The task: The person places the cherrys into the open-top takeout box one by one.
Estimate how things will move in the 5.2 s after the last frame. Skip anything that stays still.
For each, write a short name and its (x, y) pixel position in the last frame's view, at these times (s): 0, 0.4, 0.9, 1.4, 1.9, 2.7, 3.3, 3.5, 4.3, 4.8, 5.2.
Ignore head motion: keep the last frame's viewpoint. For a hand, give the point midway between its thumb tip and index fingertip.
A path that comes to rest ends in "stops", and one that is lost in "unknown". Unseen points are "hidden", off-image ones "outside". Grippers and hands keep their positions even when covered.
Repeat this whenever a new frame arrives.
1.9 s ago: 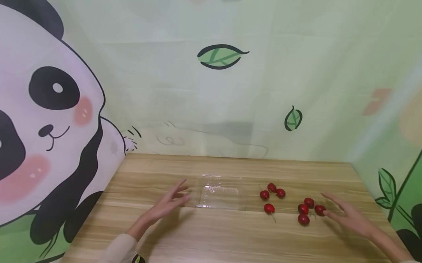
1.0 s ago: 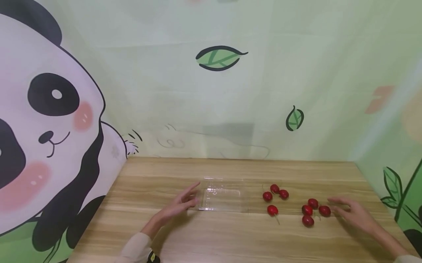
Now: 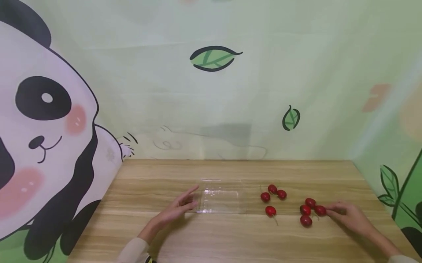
red cherry: (320, 210) (320, 210) (319, 211) (320, 211) (316, 209) (319, 209) (305, 205) (301, 204) (276, 199) (258, 191) (241, 189)
right hand: (314, 205) (314, 207) (317, 202) (310, 202) (309, 204) (312, 204) (301, 199) (297, 198) (273, 194) (258, 187) (243, 186)

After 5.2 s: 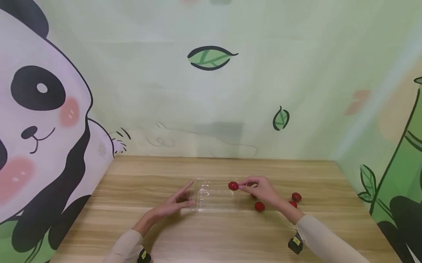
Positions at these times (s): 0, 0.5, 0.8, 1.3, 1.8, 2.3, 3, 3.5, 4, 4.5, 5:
red cherry: (233, 186) (217, 186) (208, 192) (199, 203) stops
right hand: (235, 183) (219, 183) (211, 188) (204, 197) (203, 199) (223, 191) (283, 189) (291, 201) stops

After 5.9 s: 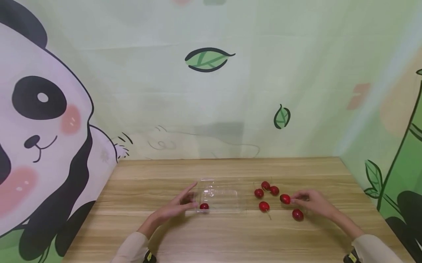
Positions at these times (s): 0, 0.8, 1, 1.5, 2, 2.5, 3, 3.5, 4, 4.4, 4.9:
red cherry: (285, 199) (262, 191) (255, 188) (234, 189) (219, 190) (209, 196) (203, 198) stops
right hand: (282, 196) (261, 188) (255, 186) (235, 186) (221, 186) (212, 190) (207, 194) (208, 195) (214, 190) (242, 184) (279, 197)

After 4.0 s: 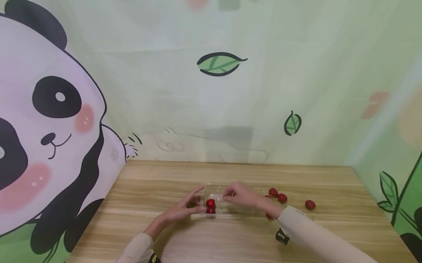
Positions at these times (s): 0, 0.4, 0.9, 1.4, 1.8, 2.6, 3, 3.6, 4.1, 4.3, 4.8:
red cherry: (306, 224) (306, 224) (306, 224) (306, 224) (306, 224) (305, 225) (301, 221) (287, 209) (260, 197) (250, 194) (227, 191)
right hand: (221, 194) (250, 190) (287, 205) (300, 214) (299, 216) (299, 219) (295, 216) (283, 206) (260, 195) (250, 193) (229, 189)

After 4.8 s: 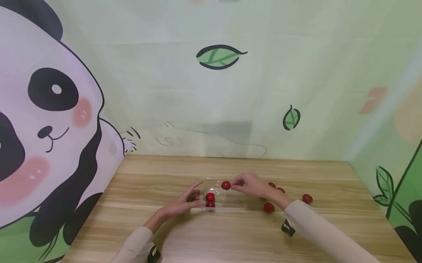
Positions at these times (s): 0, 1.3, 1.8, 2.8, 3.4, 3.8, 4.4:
red cherry: (226, 186) (211, 188) stops
right hand: (228, 184) (213, 186) (228, 179) (262, 200) (268, 204) (268, 202) (264, 201)

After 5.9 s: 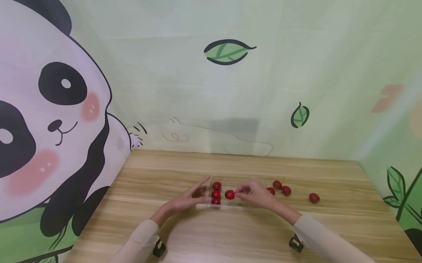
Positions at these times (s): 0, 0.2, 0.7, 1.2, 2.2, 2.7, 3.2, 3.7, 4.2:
red cherry: (229, 194) (227, 200) (225, 202) (226, 202) (230, 202) stops
right hand: (232, 191) (229, 195) (228, 198) (228, 197) (282, 186) (302, 192) (307, 194) stops

